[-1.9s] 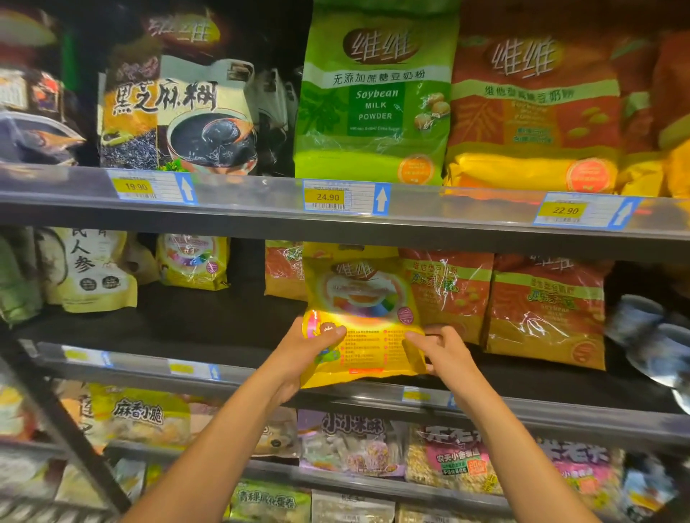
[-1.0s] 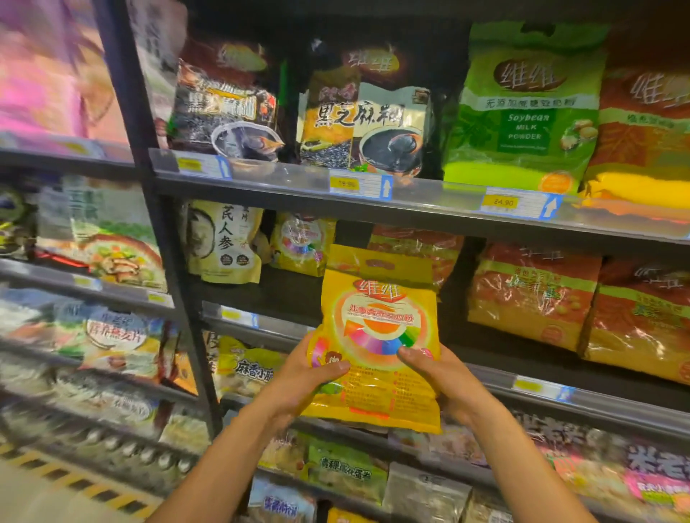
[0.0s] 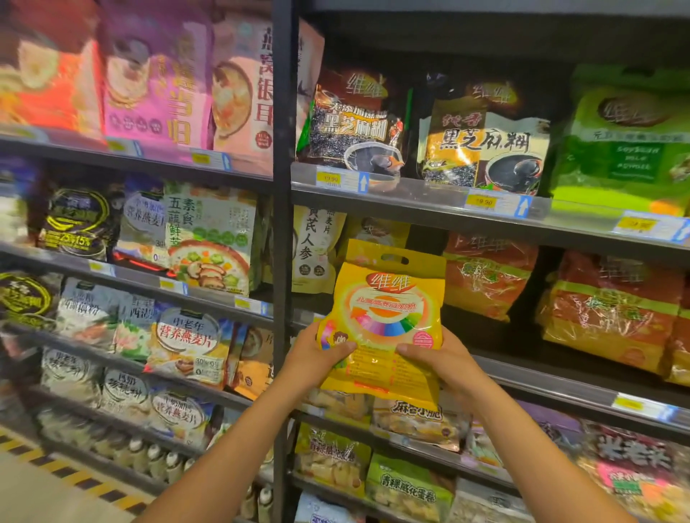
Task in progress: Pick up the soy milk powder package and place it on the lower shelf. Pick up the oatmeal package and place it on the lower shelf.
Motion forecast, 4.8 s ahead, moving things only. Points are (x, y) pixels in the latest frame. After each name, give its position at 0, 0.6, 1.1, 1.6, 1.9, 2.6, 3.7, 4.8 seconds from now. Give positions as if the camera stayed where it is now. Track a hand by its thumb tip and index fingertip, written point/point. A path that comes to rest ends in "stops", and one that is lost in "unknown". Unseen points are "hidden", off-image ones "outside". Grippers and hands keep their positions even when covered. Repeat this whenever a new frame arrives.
yellow soy milk powder bag: (385, 324) (382, 271) (377, 273) (375, 263) (375, 260) (375, 260) (356, 270) (356, 270)
left hand: (354, 343)/(345, 330) (362, 284)/(343, 276) (350, 306)/(332, 290) (352, 290)/(342, 265) (360, 284)/(348, 267) (350, 292)/(353, 293) (330, 319)/(333, 296) (31, 366)/(0, 329)
right hand: (398, 351)/(402, 328) (391, 289)/(395, 283) (376, 310)/(388, 281) (377, 293)/(390, 266) (378, 287)/(396, 266) (377, 295)/(387, 283) (380, 320)/(396, 303) (119, 325)/(126, 293)

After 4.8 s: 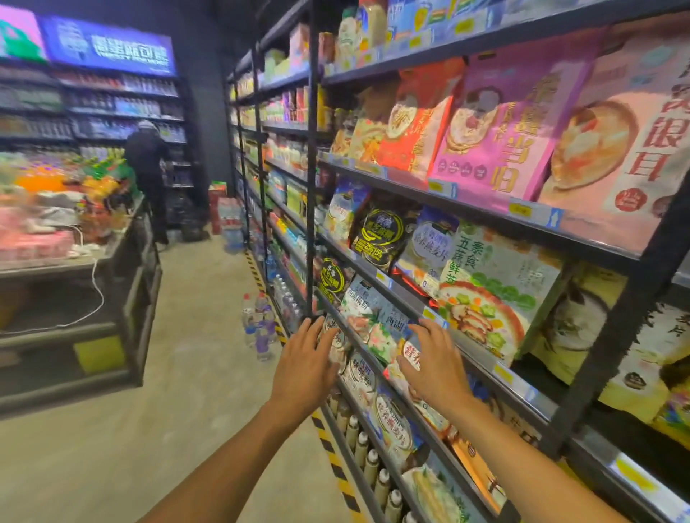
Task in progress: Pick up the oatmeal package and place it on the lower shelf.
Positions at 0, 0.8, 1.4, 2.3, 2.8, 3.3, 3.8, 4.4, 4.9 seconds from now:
blue milk oatmeal bag: (345, 211) (345, 211) (345, 211) (342, 210) (348, 216) (346, 214) (342, 205) (332, 213) (322, 227)
left hand: (340, 361)/(333, 325) (314, 281)/(306, 259) (292, 235)/(287, 218) (325, 204)/(323, 200) (337, 202)/(336, 206) (335, 199)/(340, 204) (332, 189)/(338, 191) (322, 200)/(327, 199) (312, 214)/(319, 212)
right hand: (399, 355)/(410, 326) (352, 274)/(361, 259) (322, 243)/(337, 232) (336, 230)/(355, 222) (338, 230)/(351, 226) (338, 224)/(351, 223) (338, 212)/(347, 210) (325, 225)/(335, 225) (312, 237)/(326, 243)

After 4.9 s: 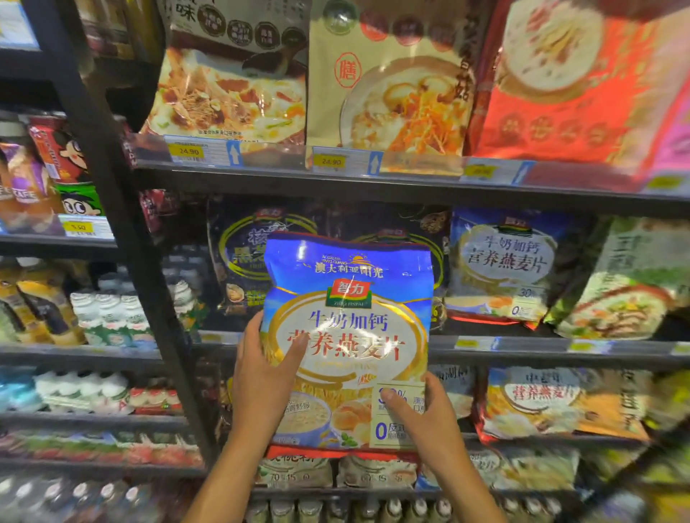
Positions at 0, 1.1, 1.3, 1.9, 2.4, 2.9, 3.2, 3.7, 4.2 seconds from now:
blue milk oatmeal bag: (345, 345) (553, 335) (540, 305) (524, 281) (514, 273) (520, 285) (519, 287) (527, 284) (533, 281)
left hand: (307, 334)/(275, 313) (518, 357)/(465, 299) (504, 323)/(457, 275) (499, 289)/(467, 266) (495, 280)/(451, 264) (495, 300)/(470, 282) (495, 304)/(469, 280) (490, 309)/(462, 270) (470, 362)/(441, 310)
right hand: (387, 390)/(402, 371) (589, 406)/(609, 367) (572, 364)/(594, 329) (547, 321)/(567, 293) (539, 305)/(556, 280) (542, 321)/(561, 308) (544, 322)/(577, 307) (555, 336)/(587, 316) (538, 375)/(558, 344)

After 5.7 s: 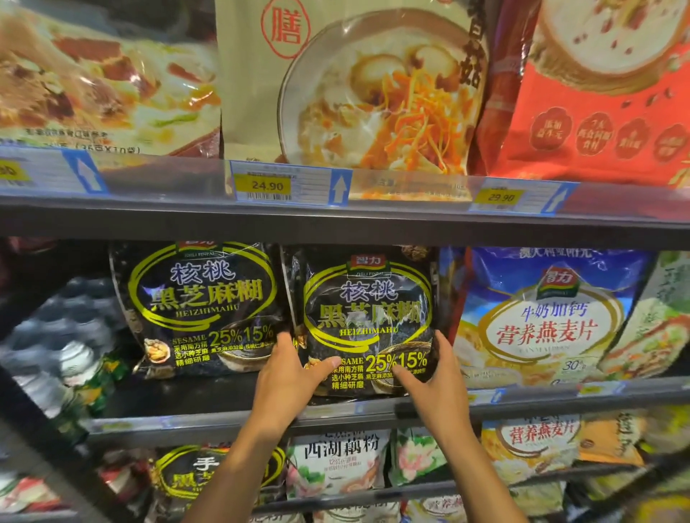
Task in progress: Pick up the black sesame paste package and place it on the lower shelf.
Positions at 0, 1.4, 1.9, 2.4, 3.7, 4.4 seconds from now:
black walnut sesame paste bag: (363, 320) (376, 377) (415, 494) outside (198, 326) (197, 324)
left hand: (340, 357)/(300, 350) (348, 413)/(311, 372) outside/(303, 479) outside/(152, 511) (149, 380)/(110, 334) (165, 370)/(107, 325)
right hand: (393, 366)/(436, 330) (439, 412)/(456, 370) (491, 505)/(472, 440) outside/(371, 455) (221, 382)/(246, 345) (229, 374)/(271, 356)

